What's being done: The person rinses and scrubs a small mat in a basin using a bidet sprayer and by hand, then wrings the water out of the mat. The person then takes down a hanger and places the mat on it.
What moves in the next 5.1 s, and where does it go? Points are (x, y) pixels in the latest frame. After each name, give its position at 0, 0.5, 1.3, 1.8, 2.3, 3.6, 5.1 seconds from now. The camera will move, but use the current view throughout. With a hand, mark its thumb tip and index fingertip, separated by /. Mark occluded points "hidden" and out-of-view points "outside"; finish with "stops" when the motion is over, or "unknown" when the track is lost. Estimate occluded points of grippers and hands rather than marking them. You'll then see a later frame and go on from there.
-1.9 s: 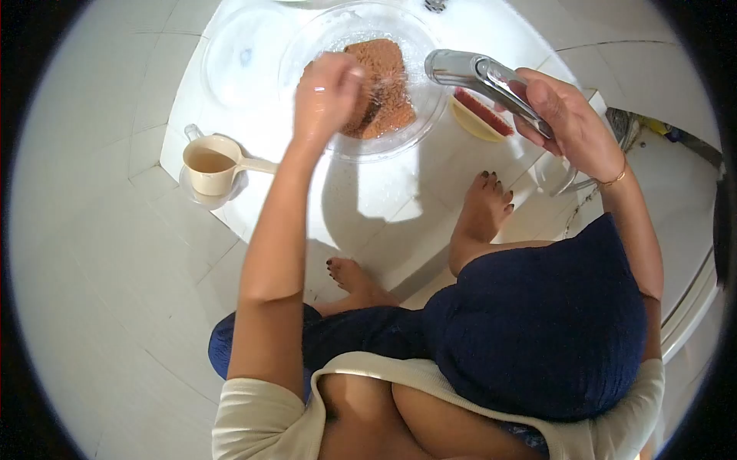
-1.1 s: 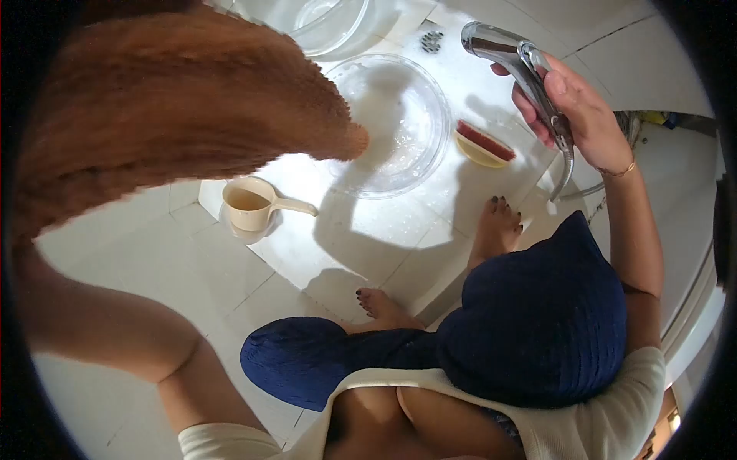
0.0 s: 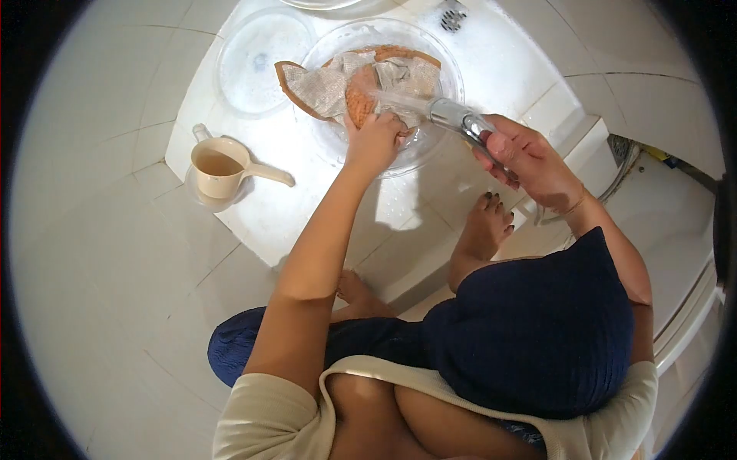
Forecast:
chrome bidet sprayer: (470, 125) (426, 127) (396, 143) (469, 164) (494, 142) (597, 126) (413, 259)
left hand: (398, 138)/(401, 134) (436, 147)/(455, 137) (416, 151)/(414, 133) (478, 188)/(480, 170) (497, 157)/(500, 156) (430, 206)/(428, 193) (191, 196)/(188, 186)
right hand: (489, 131)/(469, 147) (442, 137)/(427, 129) (422, 119)/(412, 122) (452, 101)/(443, 95) (517, 112)/(495, 124) (612, 108)/(593, 113) (427, 273)/(418, 249)

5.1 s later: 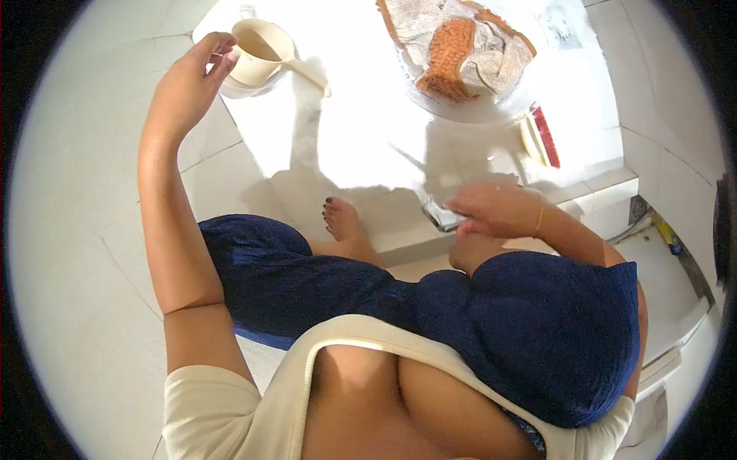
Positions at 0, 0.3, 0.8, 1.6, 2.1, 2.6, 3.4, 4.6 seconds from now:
chrome bidet sprayer: (449, 216) (445, 229) (439, 233) (444, 194) (462, 193) (550, 91) (561, 81) (625, 100)
left hand: (231, 52)/(230, 42) (217, 45)/(216, 36) (210, 34)/(208, 29) (194, 25)/(196, 25) (333, 10)/(337, 11) outside outside outside
right hand: (461, 236)/(455, 209) (462, 244)/(453, 219) (463, 244)/(446, 220) (464, 217)/(454, 182) (482, 224)/(473, 179) (577, 173)/(547, 69) (596, 171)/(559, 54) (640, 140)/(608, 83)

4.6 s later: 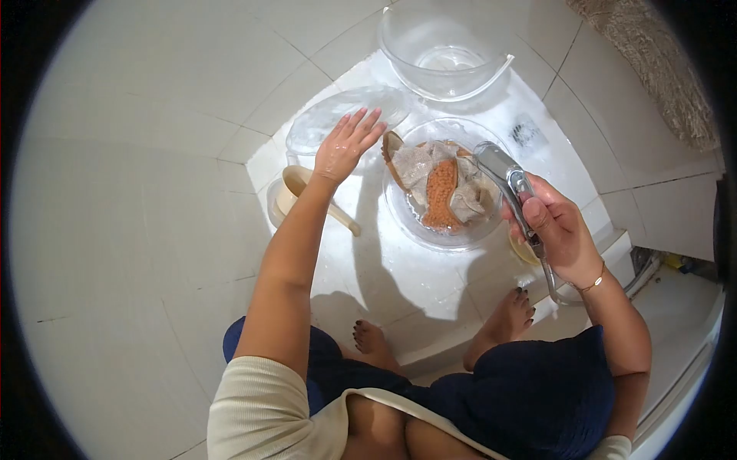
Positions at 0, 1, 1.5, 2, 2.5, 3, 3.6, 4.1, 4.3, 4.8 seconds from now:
chrome bidet sprayer: (511, 184) (450, 207) (470, 189) (466, 192) (503, 163) (584, 115) (541, 157) (542, 160) (524, 189) (507, 214)
clear round lid with sticker: (349, 117) (377, 127) (381, 129) (382, 130) (380, 130) (309, 88) (304, 64) (331, 70) (326, 67) (301, 116)
left hand: (362, 138)/(383, 122) (392, 149)/(412, 131) (398, 153)/(416, 134) (401, 156)/(417, 136) (385, 147)/(413, 132) (263, 108)/(256, 85) (241, 100)/(226, 89) (261, 93)/(249, 76) (259, 95)/(246, 81) (310, 154)/(322, 152)
right hand: (521, 203)/(505, 178) (472, 235)/(451, 207) (484, 205)/(468, 191) (485, 208)/(460, 186) (510, 175)/(496, 160) (604, 131)/(568, 103) (566, 196)/(534, 156) (576, 191)/(540, 153) (555, 221)/(520, 180) (528, 257)/(517, 204)

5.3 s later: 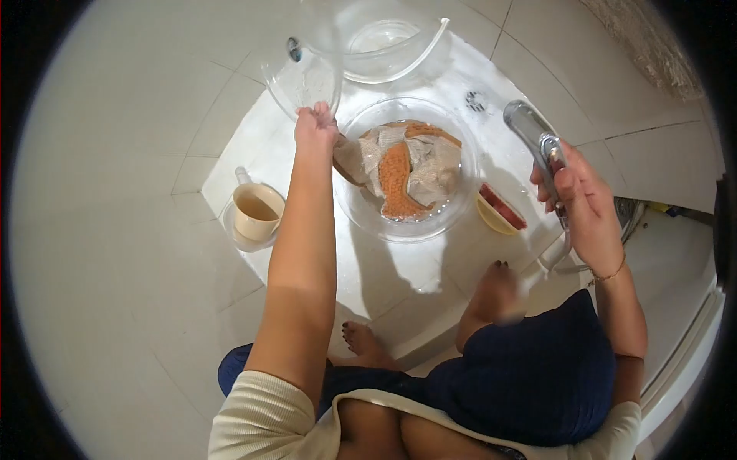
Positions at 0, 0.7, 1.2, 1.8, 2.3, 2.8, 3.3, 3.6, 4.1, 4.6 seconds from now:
chrome bidet sprayer: (541, 144) (558, 143) (584, 149) (632, 106) (598, 78) (585, 55) (505, 172) (463, 150) (449, 107) (522, 130)
clear round lid with sticker: (297, 52) (387, 6) (332, 10) (252, 115) (247, 142) (243, 149) (214, 92) (202, 132) (206, 138) (208, 129)
clear bucket with white handle: (378, 34) (389, 34) (366, 42) (303, 83) (308, 94) (306, 101) (254, 86) (236, 125) (239, 131) (244, 121)
left hand: (297, 108)/(309, 103) (356, 49)/(351, 55) (277, 72)/(283, 71) (268, 163)/(277, 158) (275, 161)/(286, 154) (274, 169)/(287, 159) (202, 171)/(213, 156) (201, 201)/(209, 188) (205, 208)/(213, 193) (202, 195)/(208, 180)
right hand: (559, 170)/(541, 143) (585, 166)/(547, 145) (613, 177)/(570, 151) (672, 135)/(591, 93) (620, 74)/(577, 64) (604, 52)/(571, 44) (519, 169)/(492, 175) (487, 176)/(470, 137) (466, 154)/(460, 108) (543, 189)/(530, 126)

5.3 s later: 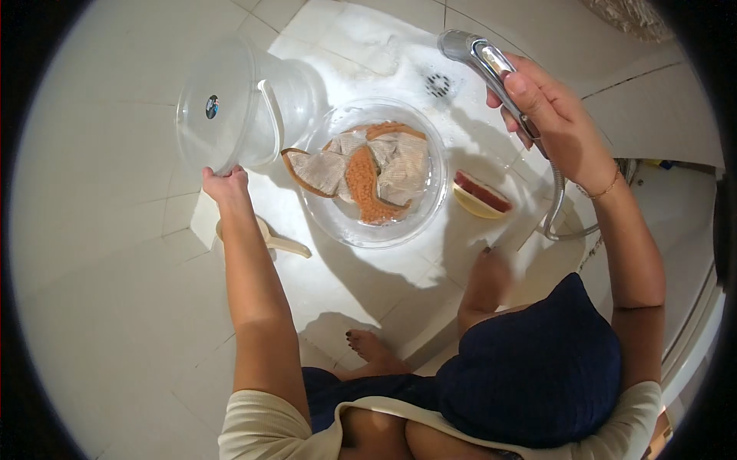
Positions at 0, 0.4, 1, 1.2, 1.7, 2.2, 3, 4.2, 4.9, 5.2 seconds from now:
orange shaggy mat: (363, 170) (363, 170) (365, 174) (368, 176) (370, 175) (358, 179) (370, 170) (331, 117) (359, 161) (367, 160)
chrome bidet sprayer: (489, 67) (500, 50) (456, 139) (435, 161) (407, 171) (428, 154) (433, 149) (449, 124) (431, 147) (447, 131)
clear round lid with sticker: (214, 107) (218, 94) (241, 77) stops
clear bucket with white handle: (248, 106) (252, 94) (274, 86) stops
left hand: (204, 169)/(213, 162) (206, 153)/(215, 145) (323, 156)/(303, 141) (386, 188)/(377, 157) (339, 170)/(334, 135) (292, 150)/(297, 157) (378, 204)/(368, 195) (308, 75)/(300, 81) (395, 184)/(400, 171) (375, 155)/(366, 157)
right hand: (507, 78)/(481, 70) (518, 58)/(485, 53) (479, 142)/(456, 141) (453, 164)/(441, 159) (415, 179)/(412, 174) (444, 161)/(429, 154) (445, 148)/(438, 148) (472, 127)/(447, 129) (453, 149)/(432, 150) (470, 134)/(447, 132)

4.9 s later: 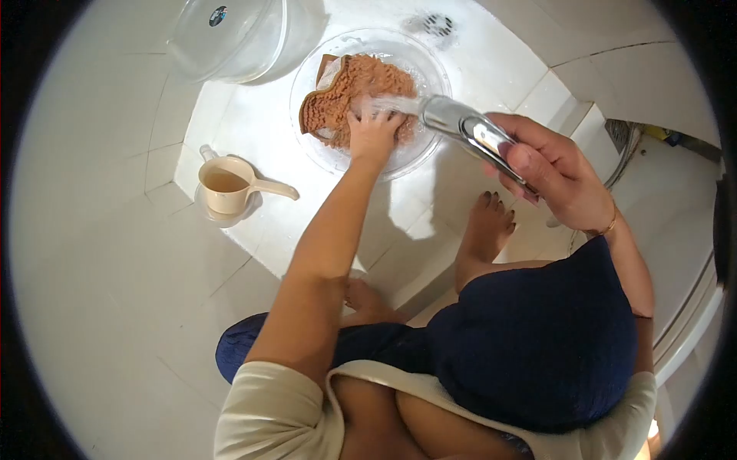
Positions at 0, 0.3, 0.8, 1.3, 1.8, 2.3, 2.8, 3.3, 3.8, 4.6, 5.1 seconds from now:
orange shaggy mat: (358, 100) (373, 111) (361, 95) (359, 97) (364, 103) (372, 100) (362, 103) (362, 103) (362, 103) (362, 103) (366, 94)
chrome bidet sprayer: (477, 133) (502, 117) (506, 92) (479, 96) (474, 100) (482, 110) (435, 156) (364, 237) (428, 140) (506, 91) (493, 113)
left hand: (401, 124)/(407, 109) (379, 96)/(368, 100) (306, 101)/(289, 101) (390, 114)/(387, 103) (319, 103)/(312, 95) (340, 97)/(340, 95) (265, 142)/(261, 143) (291, 162)/(307, 159) (305, 132)/(298, 125) (298, 98)/(290, 77) (378, 127)/(381, 119)
right hand: (511, 153)/(473, 130) (538, 140)/(497, 110) (548, 110)/(500, 85) (509, 104)/(483, 93) (504, 107)/(476, 93) (516, 121)/(483, 103) (477, 170)/(440, 143) (396, 250)/(369, 220) (458, 162)/(433, 134) (540, 96)/(499, 87) (532, 115)/(489, 107)

